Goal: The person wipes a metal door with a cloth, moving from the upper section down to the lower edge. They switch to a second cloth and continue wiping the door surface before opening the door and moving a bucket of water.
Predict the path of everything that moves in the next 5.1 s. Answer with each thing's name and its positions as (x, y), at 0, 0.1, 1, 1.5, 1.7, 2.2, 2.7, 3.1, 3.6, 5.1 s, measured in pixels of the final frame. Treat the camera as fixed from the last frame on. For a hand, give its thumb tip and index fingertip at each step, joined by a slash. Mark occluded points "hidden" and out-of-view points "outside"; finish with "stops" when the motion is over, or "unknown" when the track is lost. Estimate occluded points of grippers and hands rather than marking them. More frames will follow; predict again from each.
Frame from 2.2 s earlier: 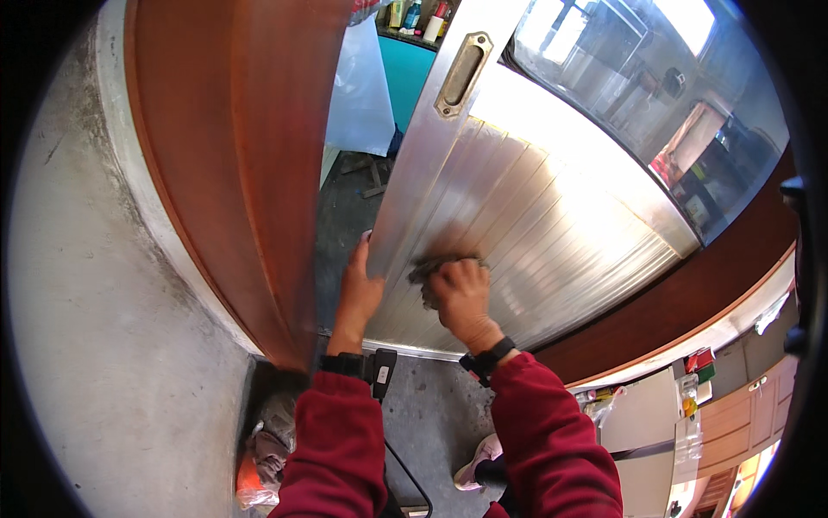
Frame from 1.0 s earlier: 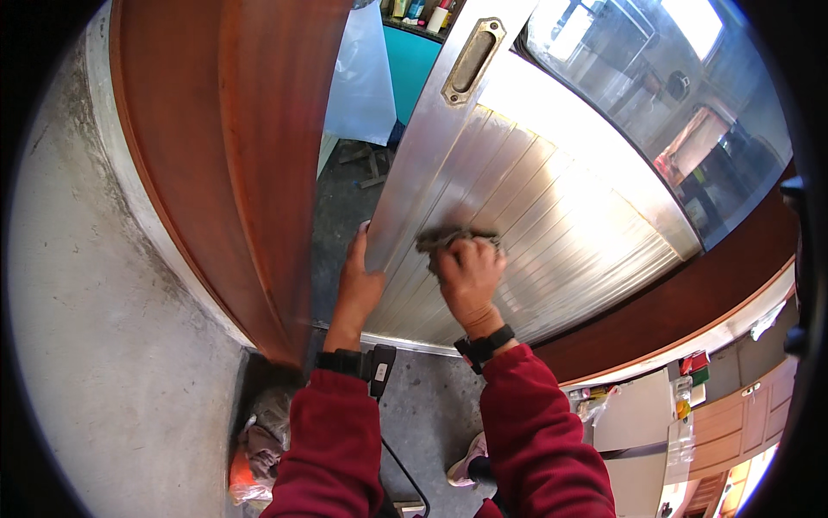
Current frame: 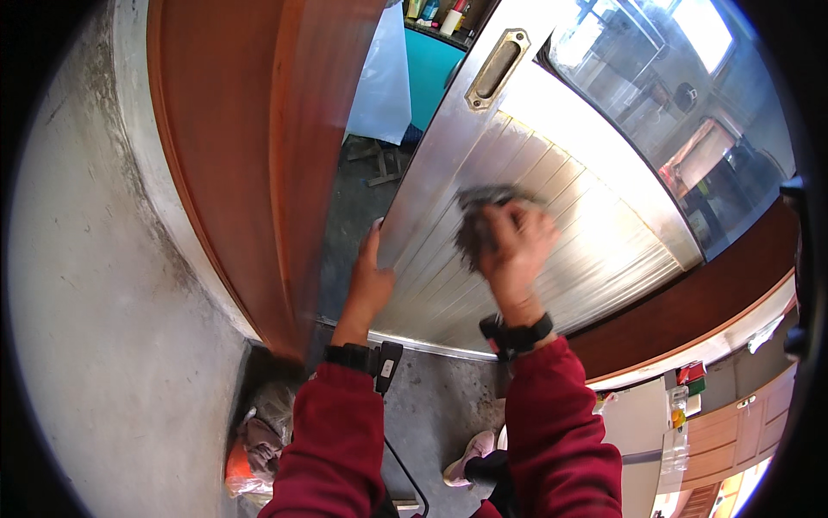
grey cloth: (484, 218) (496, 195) (437, 267) (440, 258) (431, 288) (482, 246) (490, 238) (443, 282) (479, 227) (468, 256)
right hand: (488, 235)/(487, 219) (498, 215)/(497, 197) (420, 287)/(422, 282) (424, 282)/(427, 276) (416, 309)/(417, 302) (489, 252)/(494, 233) (493, 249)/(498, 234) (439, 288)/(440, 285) (482, 240)/(483, 226) (469, 265)/(472, 255)

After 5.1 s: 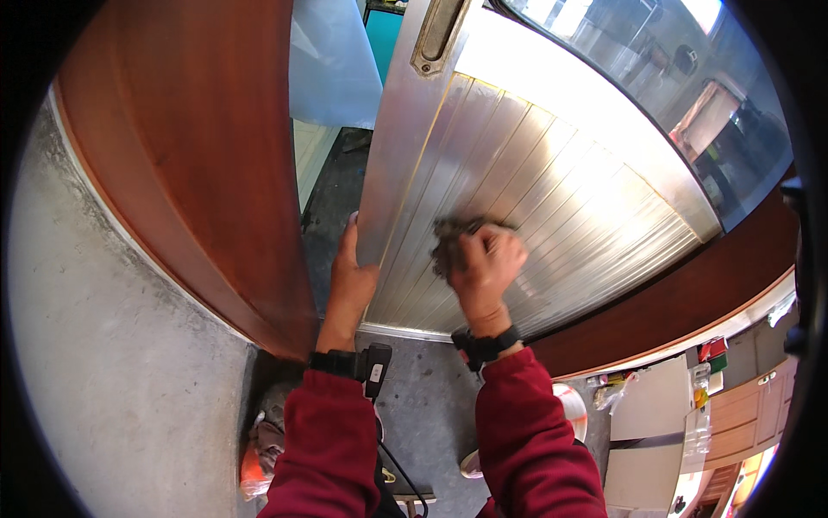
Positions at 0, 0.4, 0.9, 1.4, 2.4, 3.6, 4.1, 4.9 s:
grey cloth: (461, 242) (458, 266) (452, 276) (461, 263) (476, 230) (454, 180) (405, 292) (356, 276)
left hand: (371, 263)/(355, 216) (370, 263)/(353, 215) (364, 267)/(349, 213) (364, 263)/(347, 217) (478, 264)/(462, 215) (447, 217)/(445, 174) (410, 297)/(379, 285) (355, 280)/(324, 258)
right hand: (462, 252)/(464, 241) (464, 273)/(464, 262) (456, 282)/(451, 270) (467, 274)/(463, 261) (535, 380)/(529, 367) (525, 399)/(522, 387) (525, 413)/(521, 401) (518, 418)/(514, 407)

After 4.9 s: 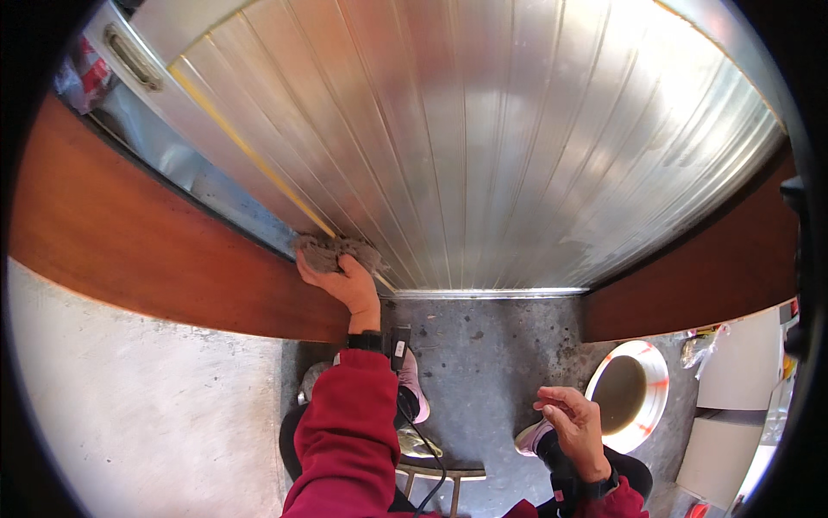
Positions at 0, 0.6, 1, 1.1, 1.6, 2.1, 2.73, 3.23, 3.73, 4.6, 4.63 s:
grey cloth: (339, 254) (404, 306) (385, 279) (354, 253) (416, 288) (405, 251) (384, 232) (399, 280) (451, 268) (497, 384) (496, 380)
left hand: (340, 258)/(300, 244) (395, 305)/(391, 304) (368, 273)/(355, 262) (348, 259)/(323, 240) (407, 281)/(393, 276) (402, 263)/(379, 244) (392, 251)/(350, 232) (392, 280)/(373, 277) (428, 259)/(433, 248) (432, 311)/(430, 289) (400, 275)/(395, 252)
right hand: (546, 408)/(543, 393) (549, 405)/(542, 394) (536, 415)/(533, 398) (536, 418)/(533, 400) (546, 420)/(546, 401) (544, 425)/(544, 403) (535, 427)/(536, 406) (537, 425)/(540, 404) (524, 428)/(527, 406) (498, 393)/(513, 358) (494, 390)/(509, 355)

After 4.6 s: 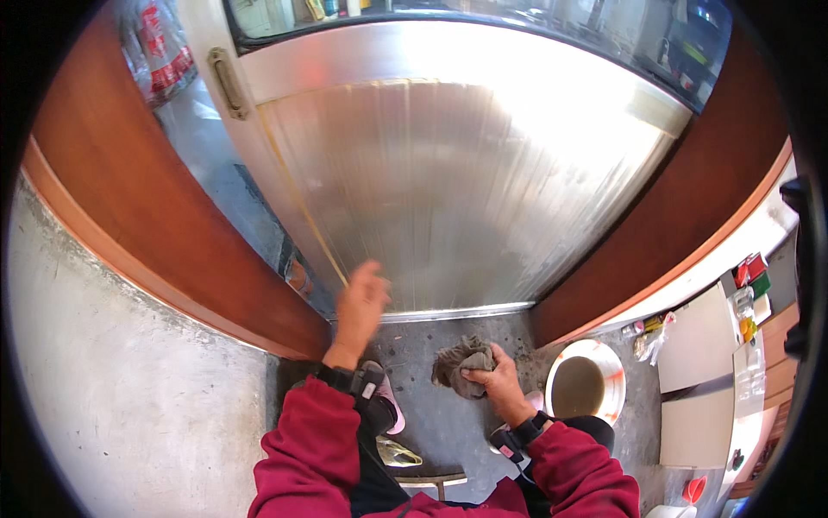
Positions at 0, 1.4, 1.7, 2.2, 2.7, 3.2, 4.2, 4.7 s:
grey cloth: (463, 365) (394, 283) (332, 195) (355, 299) (353, 299) (330, 232) (380, 216) (439, 132)
left hand: (381, 285)/(376, 268) (283, 240)/(304, 225) (260, 250)/(288, 229) (237, 265)/(270, 246) (244, 266)/(278, 249) (249, 267)/(275, 251) (270, 258)/(297, 248) (286, 243)/(289, 233)
right hand: (463, 372)/(471, 345) (398, 303)/(382, 294) (363, 220)/(331, 198) (346, 320)/(336, 310) (355, 323)/(347, 314) (331, 256)/(314, 243) (391, 248)/(363, 231) (475, 159)/(438, 124)

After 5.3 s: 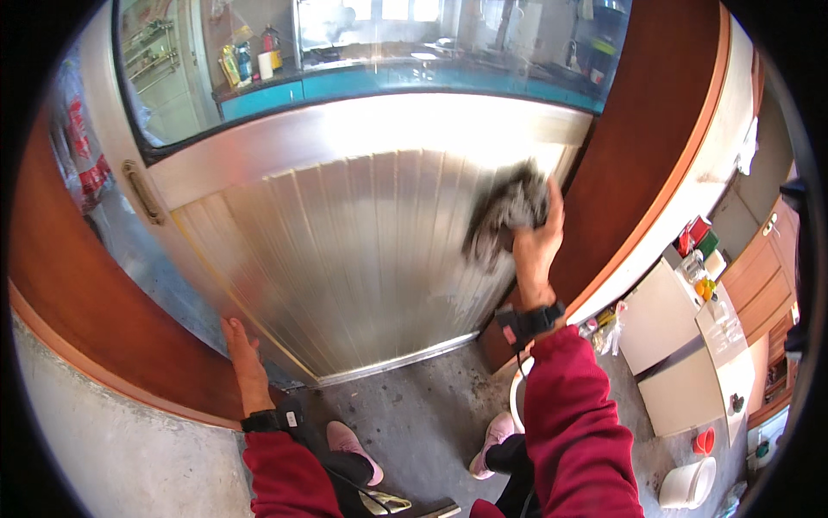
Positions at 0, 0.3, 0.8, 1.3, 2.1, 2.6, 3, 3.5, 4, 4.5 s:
grey cloth: (507, 214) (509, 208) (461, 318) (511, 257) (445, 230) (421, 325) (451, 271) (452, 348) (360, 265) (365, 368)
left hand: (230, 320)/(223, 317) (225, 324)/(215, 317) (222, 326)/(209, 321) (218, 324)/(205, 321) (221, 325)/(210, 317) (219, 325)/(206, 320) (217, 327)/(210, 313) (214, 331)/(205, 315) (222, 327)/(211, 314) (226, 331)/(213, 315)
right hand: (524, 226)/(548, 183) (485, 218)/(523, 189) (464, 312)/(478, 301) (496, 263)/(528, 244) (413, 249)/(455, 221) (415, 326)/(444, 310) (432, 275)/(466, 258) (452, 342)/(460, 336) (341, 297)/(365, 262) (367, 360)/(377, 353)

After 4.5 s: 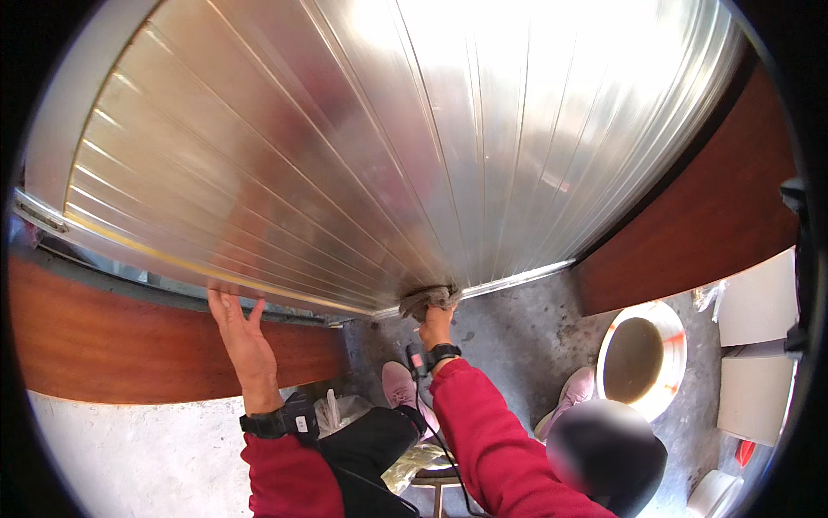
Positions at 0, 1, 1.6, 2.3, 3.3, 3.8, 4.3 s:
grey cloth: (430, 300) (695, 355) hidden hidden hidden hidden (615, 378)
pink cloth: hidden (301, 517) (335, 441) (341, 461) (471, 390) (697, 34) (540, 267)
left hand: (221, 300)/(213, 277) (214, 428)/(227, 397) (353, 452)/(352, 451) (323, 460)/(320, 459) (352, 384)/(339, 347) (218, 286)/(218, 263) (198, 298)/(200, 275)
right hand: (431, 291)/(445, 280) (708, 334)/(692, 328) (652, 393)/(644, 392) (681, 358)/(674, 356) (500, 363)/(495, 337) (644, 68)/(690, 16) (547, 263)/(537, 263)

